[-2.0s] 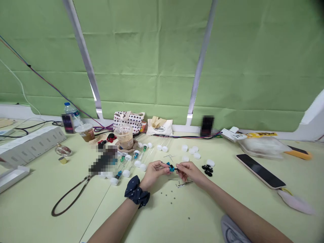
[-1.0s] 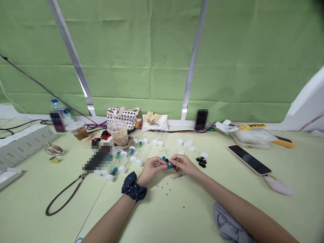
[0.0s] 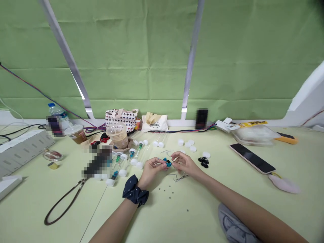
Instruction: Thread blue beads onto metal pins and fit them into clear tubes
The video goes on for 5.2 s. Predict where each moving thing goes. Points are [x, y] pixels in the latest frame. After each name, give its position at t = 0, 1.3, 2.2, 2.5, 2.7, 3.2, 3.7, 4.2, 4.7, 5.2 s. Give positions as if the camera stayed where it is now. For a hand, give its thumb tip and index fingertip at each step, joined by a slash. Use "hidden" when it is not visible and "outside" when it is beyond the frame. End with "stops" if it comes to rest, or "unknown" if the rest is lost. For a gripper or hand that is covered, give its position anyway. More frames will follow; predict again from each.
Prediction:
metal pin with blue beads: [169, 164] [169, 164] [173, 169] [171, 166] [171, 167] [170, 165] [172, 168] [170, 166] stops

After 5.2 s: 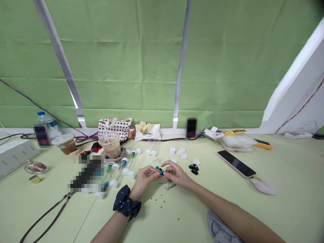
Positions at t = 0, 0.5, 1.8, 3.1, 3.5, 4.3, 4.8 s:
metal pin with blue beads: [161, 173] [162, 174] [161, 173] [163, 177] [166, 187] [177, 188] [175, 186]
left hand: [159, 174]/[158, 174] [160, 174]/[158, 174] [158, 174]/[157, 174] [160, 176]/[160, 176] [164, 188]/[163, 191] [169, 192]/[168, 195] [165, 189]/[167, 191]
right hand: [165, 173]/[163, 168] [166, 169]/[167, 172] [165, 171]/[164, 167] [164, 173]/[162, 169] [169, 185]/[166, 176] [168, 191]/[167, 188] [167, 192]/[169, 188]

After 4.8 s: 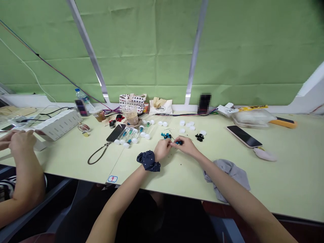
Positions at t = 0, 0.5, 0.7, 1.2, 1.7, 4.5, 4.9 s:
metal pin with blue beads: [179, 142] [179, 142] [181, 140] [191, 133] [187, 135] [168, 133] [168, 133]
clear plastic tube: hidden hidden hidden [153, 133] [168, 135] [165, 133] [165, 133]
left hand: [171, 144]/[172, 146] [165, 141]/[165, 135] [153, 136]/[150, 132] [155, 135]/[156, 130] [161, 138]/[163, 133] stops
right hand: [172, 144]/[174, 144] [174, 144]/[174, 144] [176, 141]/[177, 140] [184, 134]/[187, 133] [182, 138]/[184, 135] [178, 147]/[178, 146] [177, 145]/[177, 147]

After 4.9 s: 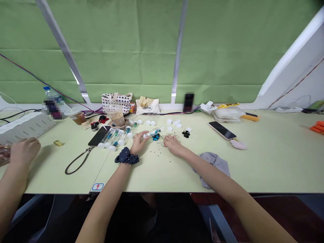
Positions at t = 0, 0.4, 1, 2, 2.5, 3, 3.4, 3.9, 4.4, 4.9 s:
metal pin with blue beads: [156, 132] [157, 132] [160, 134] [158, 128] [160, 130] [164, 134] [169, 134] [167, 134] [167, 135] [142, 129]
clear plastic tube: [153, 133] [154, 133] [157, 135] [154, 131] [156, 132] [160, 135] [166, 136] [165, 136] [165, 137] [140, 131]
white tube cap: hidden hidden hidden [172, 131] [168, 129] [172, 129] [175, 128] [174, 129] [173, 130] [143, 124]
left hand: [148, 137]/[149, 132] [148, 137]/[149, 132] [151, 139]/[152, 134] [149, 136]/[150, 132] [150, 137]/[150, 133] [156, 140]/[156, 136] [162, 143]/[161, 139] [163, 144]/[161, 137] [164, 145]/[162, 138] [144, 136]/[142, 127]
right hand: [165, 144]/[165, 145] [170, 137]/[168, 137] [172, 132]/[172, 131] [171, 132]/[171, 131] [167, 133]/[168, 127] unknown

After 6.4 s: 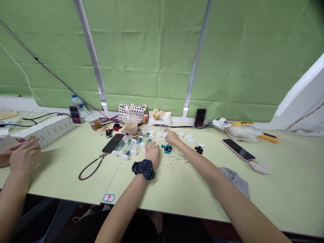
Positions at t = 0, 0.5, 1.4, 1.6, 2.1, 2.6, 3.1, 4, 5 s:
left hand: [157, 151]/[159, 148] [162, 155]/[168, 146] [163, 153]/[162, 153] [164, 153]/[162, 151] [170, 155]/[165, 154] [171, 157]/[167, 154] [170, 155]/[166, 153] [169, 153]/[166, 151] [170, 152]/[170, 151]
right hand: [166, 138]/[166, 132] [171, 142]/[170, 141] [177, 153]/[177, 153] [178, 152]/[178, 154] [176, 152]/[175, 152] [175, 151]/[175, 151] [179, 151]/[174, 148] [180, 153]/[174, 152] [175, 148]/[174, 147]

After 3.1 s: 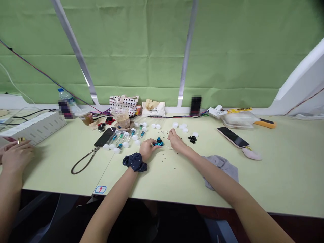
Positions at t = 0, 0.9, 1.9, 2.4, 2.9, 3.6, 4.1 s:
thin metal pin: [166, 138] [163, 142] [161, 141] [152, 136] stops
left hand: [160, 146]/[157, 144] [160, 144]/[157, 142] [160, 144]/[161, 143] [153, 138]/[154, 138] stops
right hand: [171, 142]/[166, 139] [171, 144]/[165, 143] [165, 139]/[164, 139] [166, 142]/[167, 142] [165, 147]/[165, 147] [158, 156]/[156, 159] [157, 156]/[157, 161]

